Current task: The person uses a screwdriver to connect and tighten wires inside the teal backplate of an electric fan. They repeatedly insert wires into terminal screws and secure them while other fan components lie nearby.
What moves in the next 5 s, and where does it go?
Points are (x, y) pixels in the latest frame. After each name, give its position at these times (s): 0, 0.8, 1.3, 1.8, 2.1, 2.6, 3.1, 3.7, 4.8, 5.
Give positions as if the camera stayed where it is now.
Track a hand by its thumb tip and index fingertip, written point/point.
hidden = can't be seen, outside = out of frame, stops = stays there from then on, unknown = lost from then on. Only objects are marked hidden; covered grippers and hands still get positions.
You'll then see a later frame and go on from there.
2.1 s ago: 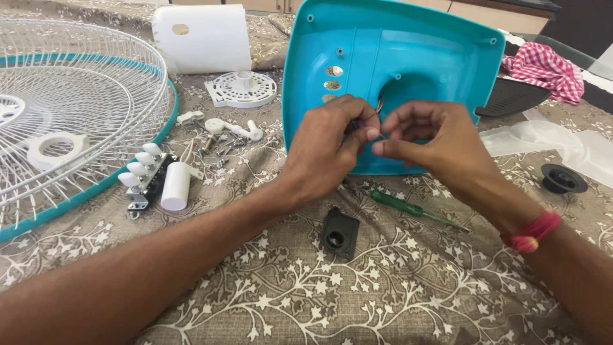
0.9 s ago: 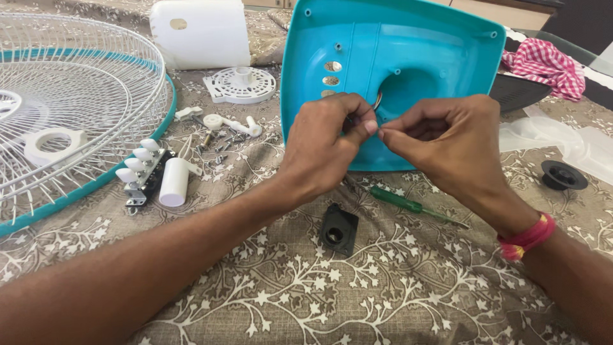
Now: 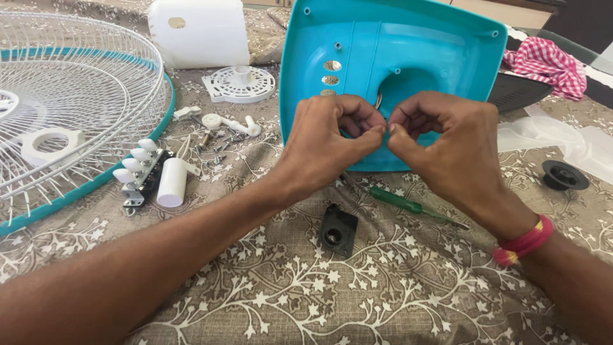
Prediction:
green-handled screwdriver: (413, 207) (413, 207) (413, 207) (413, 207) (413, 207) (427, 201) (402, 135) stops
left hand: (383, 131)/(380, 126) (388, 135)/(382, 133) (386, 136)/(382, 136) (388, 127)/(384, 130) (382, 127)/(379, 126) (368, 172)/(367, 174) (359, 177)/(364, 177) stops
right hand: (394, 128)/(396, 124) (393, 135)/(399, 129) (393, 138)/(403, 131) (398, 133)/(394, 121) (410, 143)/(395, 131) (399, 198)/(387, 180) (413, 113)/(411, 110) (406, 119)/(413, 110) (393, 131)/(404, 112) (394, 131)/(405, 113)

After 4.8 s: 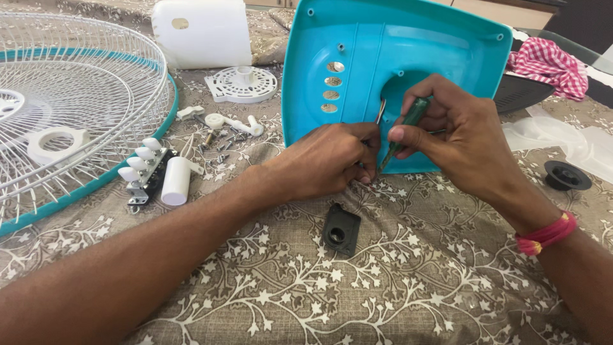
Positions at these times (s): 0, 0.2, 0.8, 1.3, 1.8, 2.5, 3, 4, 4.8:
green-handled screwdriver: (398, 137) (399, 136) (401, 136) (398, 138) (397, 137) (394, 136) (391, 144) (394, 143) (415, 146)
bundle of thin electrical wires: (380, 115) (380, 115) (381, 114) (379, 115) (380, 114) (382, 117) (377, 117) (368, 118) (369, 107)
teal plastic fan base: (395, 82) (395, 82) (395, 82) (395, 82) (395, 82) (395, 82) (395, 82) (379, 83) (384, 82)
left hand: (361, 181)/(364, 179) (361, 182)/(364, 178) (359, 181)/(363, 178) (359, 182)/(363, 179) (358, 183)/(365, 177) (363, 183)/(359, 176) (367, 198)/(373, 170) (365, 184)/(335, 167) (376, 147)/(370, 151)
right hand: (394, 131)/(405, 113) (395, 131)/(406, 113) (395, 134)/(407, 116) (391, 136)/(404, 115) (382, 141)/(402, 119) (377, 137)/(392, 115) (374, 143)/(387, 120) (374, 152)/(385, 131) (392, 150)/(387, 141)

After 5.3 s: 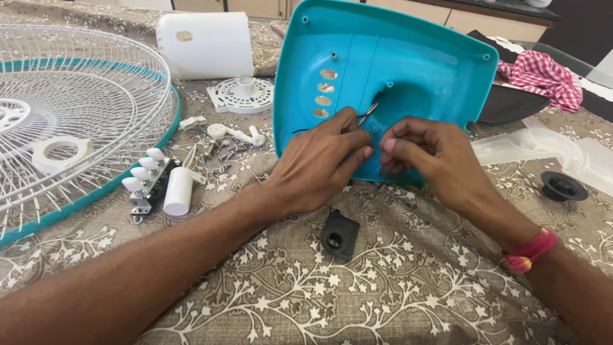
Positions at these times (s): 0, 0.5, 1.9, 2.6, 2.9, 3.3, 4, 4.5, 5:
green-handled screwdriver: (411, 173) (412, 193) stops
left hand: (367, 153)/(367, 147) (365, 151)/(369, 147) (377, 139)/(376, 138) (382, 145)/(377, 144) (375, 139)/(373, 137) (373, 141)/(369, 138) (375, 145)/(370, 140) (378, 147)/(373, 146) (375, 143)/(372, 141)
right hand: (391, 144)/(383, 150) (389, 146)/(381, 156) (384, 142)/(383, 135) (388, 140)/(384, 138) (387, 144)/(387, 127) (384, 146)/(388, 136) (392, 142)/(392, 132) (394, 135)/(387, 143) (389, 144)/(393, 133)

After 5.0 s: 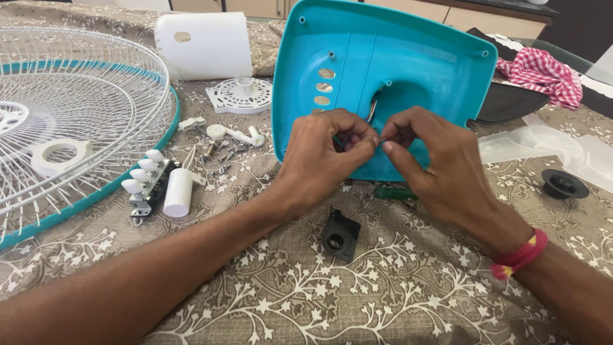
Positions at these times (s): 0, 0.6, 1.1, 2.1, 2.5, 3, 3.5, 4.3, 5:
green-handled screwdriver: (410, 194) (410, 194) (410, 194) (410, 194) (410, 194) (410, 194) (410, 194) (439, 145) (399, 142)
left hand: (373, 144)/(370, 141) (375, 143)/(373, 141) (376, 145)/(371, 150) (381, 163)/(367, 158) (382, 163)/(368, 158) (378, 159)/(363, 157) (365, 161)/(368, 156) (355, 181)/(359, 184) (354, 186)/(358, 185)
right hand: (387, 145)/(391, 133) (388, 142)/(388, 130) (387, 145)/(389, 134) (379, 170)/(381, 147) (381, 165)/(381, 146) (381, 167)/(382, 147) (381, 181)/(382, 167) (402, 152)/(398, 142) (414, 114)/(410, 105)

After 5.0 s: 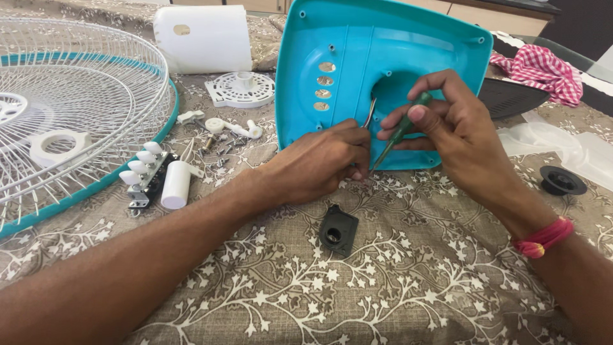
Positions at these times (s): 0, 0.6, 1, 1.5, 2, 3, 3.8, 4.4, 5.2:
green-handled screwdriver: (398, 133) (394, 134) (394, 134) (378, 143) (375, 145) (404, 126) (394, 132) (388, 139) (386, 141)
left hand: (354, 180)/(358, 179) (352, 177)/(357, 179) (353, 178)/(358, 179) (358, 181)/(357, 170) (347, 189)/(352, 173) (353, 153)/(362, 149) (344, 163)/(351, 171) (352, 174)/(350, 174) (353, 175)/(352, 173)
right hand: (414, 107)/(411, 98) (406, 114)/(399, 105) (402, 115)/(397, 105) (373, 155)/(367, 123) (362, 153)/(375, 118) (408, 110)/(419, 86) (393, 126)/(402, 98) (385, 134)/(397, 118) (382, 138)/(395, 119)

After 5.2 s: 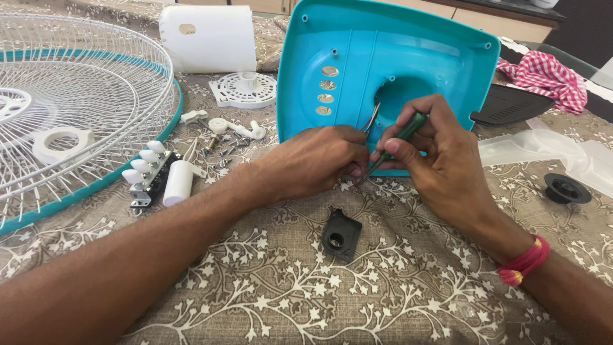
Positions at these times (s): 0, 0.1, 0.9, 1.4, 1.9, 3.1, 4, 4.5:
green-handled screwdriver: (395, 144) (393, 145) (396, 144) (396, 144) (384, 152) (397, 142) (390, 148) (387, 145)
right hand: (388, 141)/(401, 122) (387, 143)/(400, 124) (390, 141)/(401, 121) (387, 142)/(401, 122) (371, 155)/(386, 131) (391, 140)/(406, 118) (377, 148)/(395, 127) (373, 147)/(393, 122)

